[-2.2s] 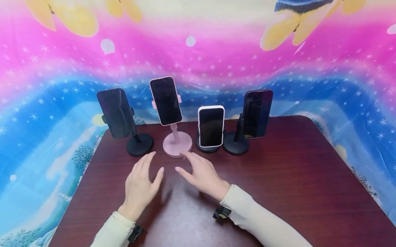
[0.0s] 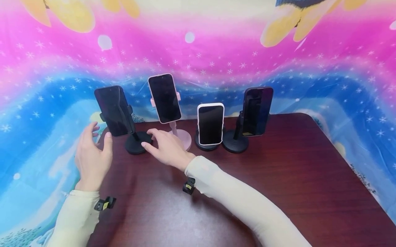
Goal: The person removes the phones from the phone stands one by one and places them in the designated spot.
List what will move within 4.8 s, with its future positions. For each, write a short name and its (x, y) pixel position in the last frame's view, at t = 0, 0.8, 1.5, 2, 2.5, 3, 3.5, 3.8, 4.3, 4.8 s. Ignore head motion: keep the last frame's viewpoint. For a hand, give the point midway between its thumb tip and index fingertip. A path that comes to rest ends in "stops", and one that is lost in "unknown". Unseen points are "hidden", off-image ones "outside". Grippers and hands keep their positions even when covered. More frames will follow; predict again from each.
black smartphone: (114, 111) (114, 111) (115, 112) (119, 115) (119, 117) (121, 117) (129, 120) (134, 123) (142, 128) (157, 134)
black phone stand with round base: (136, 139) (136, 139) (135, 141) (133, 144) (134, 147) (134, 148) (141, 154) (147, 157) (154, 163) (164, 169)
left hand: (103, 126) (103, 115) (108, 119) (112, 124) (114, 126) (115, 127) (121, 130) (126, 133) (134, 140) (148, 145)
right hand: (146, 138) (137, 127) (134, 128) (137, 131) (138, 132) (141, 132) (148, 138) (154, 141) (161, 149) (173, 155)

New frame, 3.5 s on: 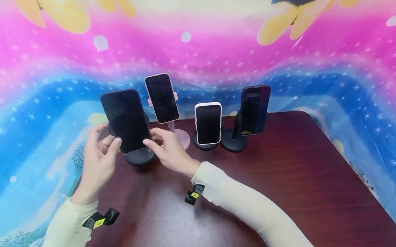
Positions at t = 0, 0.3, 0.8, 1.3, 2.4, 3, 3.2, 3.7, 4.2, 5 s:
black smartphone: (126, 121) (131, 124) (139, 129) (154, 134) (185, 142) (197, 144) (201, 146) (205, 146) (204, 145) (203, 144)
black phone stand with round base: (139, 154) (144, 158) (151, 164) (162, 169) (184, 176) (194, 177) (197, 178) stops
left hand: (118, 131) (123, 134) (131, 141) (145, 145) (174, 152) (186, 154) (190, 155) (194, 156) (193, 154) (192, 153)
right hand: (146, 138) (152, 142) (159, 150) (171, 155) (196, 163) (208, 166) (212, 167) (215, 167) (214, 166) (223, 148)

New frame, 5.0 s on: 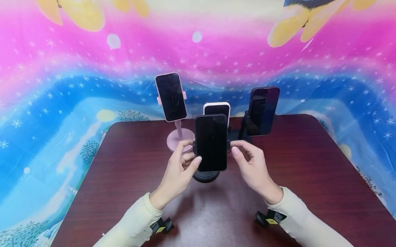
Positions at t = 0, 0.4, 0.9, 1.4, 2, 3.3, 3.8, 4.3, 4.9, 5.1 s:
left hand: (200, 151) (200, 151) (200, 151) (200, 151) (201, 148) (203, 142) stops
right hand: (231, 148) (228, 130) (218, 123) (213, 125) (213, 126) (213, 125) (212, 124) (211, 122) (211, 118) (211, 118)

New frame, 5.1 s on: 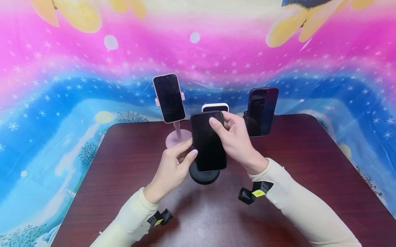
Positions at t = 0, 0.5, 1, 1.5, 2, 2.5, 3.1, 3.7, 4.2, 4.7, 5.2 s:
black smartphone: (209, 141) (208, 137) (208, 135) (209, 132) (208, 131) (208, 131) (208, 129) (208, 127) stops
black phone stand with round base: (204, 175) (204, 171) (205, 170) (204, 168) (205, 167) stops
right hand: (209, 119) (209, 114) (209, 112) (211, 112) (211, 111) (211, 110) (210, 108) (212, 107) stops

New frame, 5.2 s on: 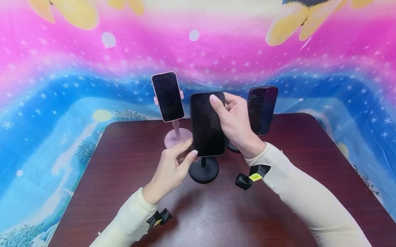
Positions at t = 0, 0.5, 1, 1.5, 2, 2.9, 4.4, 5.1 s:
black smartphone: (208, 124) (208, 124) (208, 123) (208, 119) (209, 116) (209, 114) (222, 122) (228, 131)
right hand: (211, 104) (211, 103) (212, 102) (210, 96) (214, 93) (216, 90) (228, 93) (233, 104)

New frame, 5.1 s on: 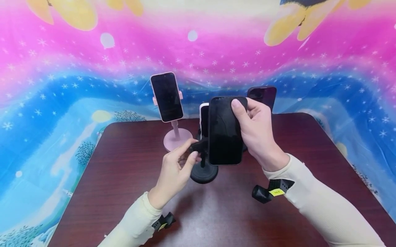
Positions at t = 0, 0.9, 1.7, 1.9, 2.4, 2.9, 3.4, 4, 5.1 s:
black smartphone: (226, 130) (230, 143) (233, 150) (235, 152) (239, 156) (245, 160) (250, 163) (260, 165) (279, 171)
black phone stand with round base: (203, 163) (203, 163) (202, 163) (200, 163) (196, 164) (190, 165) (186, 165) (178, 163) (163, 158)
left hand: (201, 148) (202, 145) (197, 147) (194, 147) (186, 147) (176, 146) (169, 144) (158, 141) (139, 133)
right hand: (231, 104) (232, 118) (236, 127) (238, 129) (241, 133) (247, 137) (252, 142) (262, 144) (281, 151)

